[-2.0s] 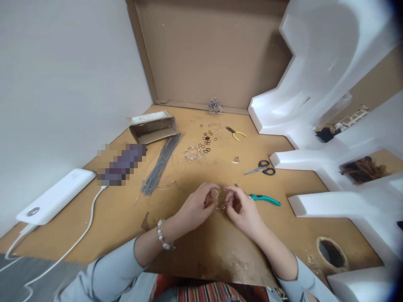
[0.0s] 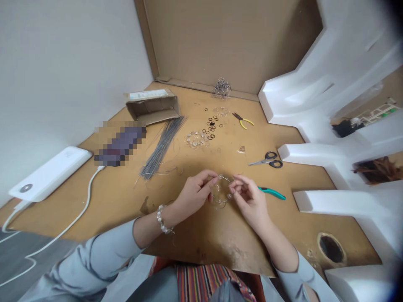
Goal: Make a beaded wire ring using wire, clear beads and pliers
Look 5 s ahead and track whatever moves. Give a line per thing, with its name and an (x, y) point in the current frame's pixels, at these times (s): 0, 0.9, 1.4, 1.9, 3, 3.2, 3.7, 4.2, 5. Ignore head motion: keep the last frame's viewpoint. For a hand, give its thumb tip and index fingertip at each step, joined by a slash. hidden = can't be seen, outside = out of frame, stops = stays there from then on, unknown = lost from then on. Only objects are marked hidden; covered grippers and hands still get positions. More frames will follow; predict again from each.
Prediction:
beaded wire ring: (221, 192) (225, 189) (228, 199) (224, 199) (228, 197) (227, 196) (229, 207) (226, 199) (226, 193)
left hand: (219, 180)/(219, 182) (217, 177)/(220, 178) (223, 197)/(232, 186) (222, 191)/(224, 193) (220, 199)/(226, 196) (216, 200)/(227, 195) (219, 205)/(220, 207) (220, 198)/(216, 200) (222, 185)/(215, 189)
right hand: (233, 190)/(233, 177) (238, 191)/(237, 179) (235, 190)/(230, 188) (232, 194)/(226, 187) (236, 201)/(225, 181) (237, 203)/(225, 182) (234, 200)/(222, 185) (235, 194)/(226, 184) (232, 197)/(229, 181)

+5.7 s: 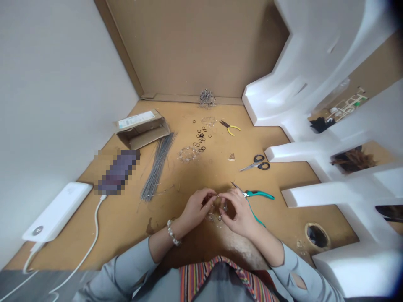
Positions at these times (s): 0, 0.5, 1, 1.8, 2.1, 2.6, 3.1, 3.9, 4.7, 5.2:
beaded wire ring: (217, 211) (217, 211) (216, 209) (216, 209) (217, 209) (221, 213) (236, 184) (250, 159) (244, 163) (241, 169)
left hand: (215, 198)/(216, 197) (215, 198)/(216, 198) (215, 198)/(217, 198) (213, 207)/(212, 207) (211, 210)/(212, 206) (216, 208)/(217, 206) (213, 186)/(220, 184) (236, 155)/(240, 153) (235, 157)/(236, 149) (231, 161)/(232, 146)
right hand: (224, 210)/(218, 197) (225, 210)/(216, 201) (224, 208)/(216, 197) (223, 209)/(214, 192) (225, 209)/(216, 194) (224, 207)/(216, 200) (238, 172)/(235, 173) (260, 152)/(252, 145) (249, 151)/(246, 147) (239, 158)/(239, 144)

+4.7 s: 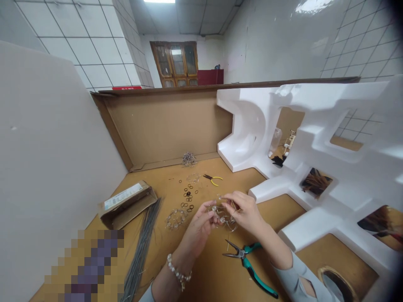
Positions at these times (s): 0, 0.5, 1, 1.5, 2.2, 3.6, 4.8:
beaded wire ring: (224, 215) (222, 222) (223, 227) (224, 224) (217, 216) (220, 217) (226, 221)
left hand: (215, 211)/(215, 203) (211, 217)/(210, 201) (217, 223)/(217, 211) (216, 225)/(216, 211) (214, 215)/(210, 203) (214, 217)/(210, 200) (210, 222)/(215, 210)
right hand: (225, 203)/(222, 199) (219, 211)/(215, 198) (220, 216)/(211, 204) (225, 219)/(214, 198) (223, 210)/(219, 204) (224, 205)/(223, 202) (227, 207)/(224, 205)

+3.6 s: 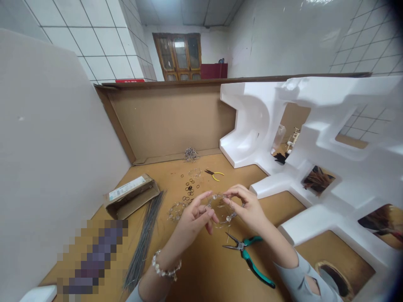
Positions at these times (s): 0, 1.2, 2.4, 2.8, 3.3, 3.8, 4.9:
beaded wire ring: (222, 211) (227, 214) (222, 226) (217, 223) stops
left hand: (215, 210)/(212, 194) (211, 215)/(217, 204) (213, 219)/(216, 209) (211, 209)/(211, 212) (214, 210)/(216, 212) (213, 208)/(215, 209) (210, 207)/(211, 209)
right hand: (226, 199)/(225, 196) (229, 201)/(225, 199) (224, 213)/(219, 213) (223, 207)/(223, 206) (222, 214)/(220, 216) (220, 211)/(218, 214) (227, 229)/(219, 215)

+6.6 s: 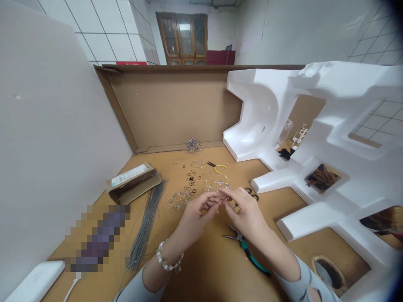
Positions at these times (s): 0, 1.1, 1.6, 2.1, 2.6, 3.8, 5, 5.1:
beaded wire ring: (217, 188) (216, 190) (218, 189) (221, 181) (224, 179) (226, 175) (229, 173) (230, 174)
left hand: (218, 206)/(222, 198) (215, 201)/(218, 192) (216, 202)/(222, 192) (217, 204)/(225, 188) (167, 194)/(176, 184) (175, 199)/(192, 192) (182, 205)/(184, 204) (182, 205)/(184, 206)
right hand: (227, 201)/(218, 191) (227, 199)/(220, 187) (222, 200)/(218, 189) (234, 182)/(228, 174) (235, 178)/(231, 171) (238, 178)/(234, 170) (242, 177)/(237, 168) (242, 176)/(237, 168)

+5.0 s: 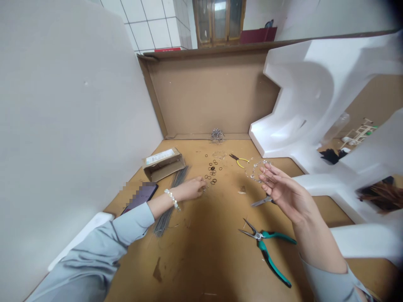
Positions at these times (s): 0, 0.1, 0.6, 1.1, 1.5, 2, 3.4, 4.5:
beaded wire ring: (257, 169) (258, 170) (260, 171) (239, 184) (235, 185) (236, 186) (237, 194) (235, 198)
bunch of beaded wire rings: (200, 190) (202, 190) (210, 193) (229, 221) (224, 225) (228, 227) (224, 221) (225, 224)
left hand: (202, 192)/(204, 192) (202, 192)/(204, 193) (210, 194)/(214, 192) (221, 225)/(236, 214) (215, 225)/(227, 211) (223, 235)/(229, 213) (222, 231)/(233, 212) (225, 220)/(230, 215)
right hand: (272, 175)/(267, 165) (273, 175)/(267, 165) (275, 176)/(270, 165) (249, 184)/(244, 177) (244, 186)/(239, 180) (245, 185)/(240, 179) (231, 220)/(231, 192) (230, 218)/(231, 198)

